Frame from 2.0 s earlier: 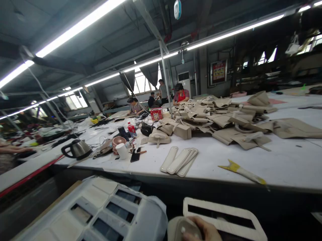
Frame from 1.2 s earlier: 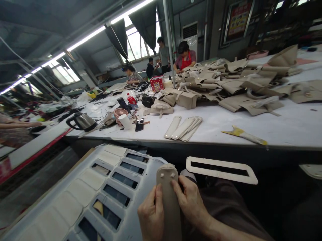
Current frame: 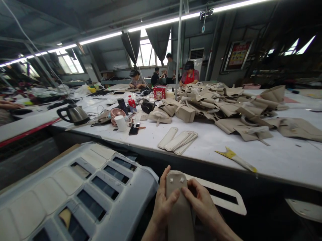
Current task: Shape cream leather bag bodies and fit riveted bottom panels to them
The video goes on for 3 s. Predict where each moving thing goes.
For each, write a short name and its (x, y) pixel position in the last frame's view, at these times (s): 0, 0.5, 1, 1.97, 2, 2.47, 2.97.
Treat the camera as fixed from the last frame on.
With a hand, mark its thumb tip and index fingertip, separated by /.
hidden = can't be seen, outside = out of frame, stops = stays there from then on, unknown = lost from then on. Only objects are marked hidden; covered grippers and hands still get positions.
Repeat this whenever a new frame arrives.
cream leather bag body: (178, 205) (177, 205) (173, 213) stops
left hand: (177, 189)/(168, 169) (176, 190)/(171, 172) (172, 182)/(174, 175) (160, 187)/(171, 172) (161, 189)/(171, 172) (173, 186)/(171, 172) (167, 188)/(164, 177)
right hand: (183, 186)/(182, 187) (179, 181)/(175, 183) (184, 210)/(174, 212) (173, 181)/(170, 184) (172, 181)/(170, 183) (172, 180)/(171, 183) (177, 196)/(177, 190)

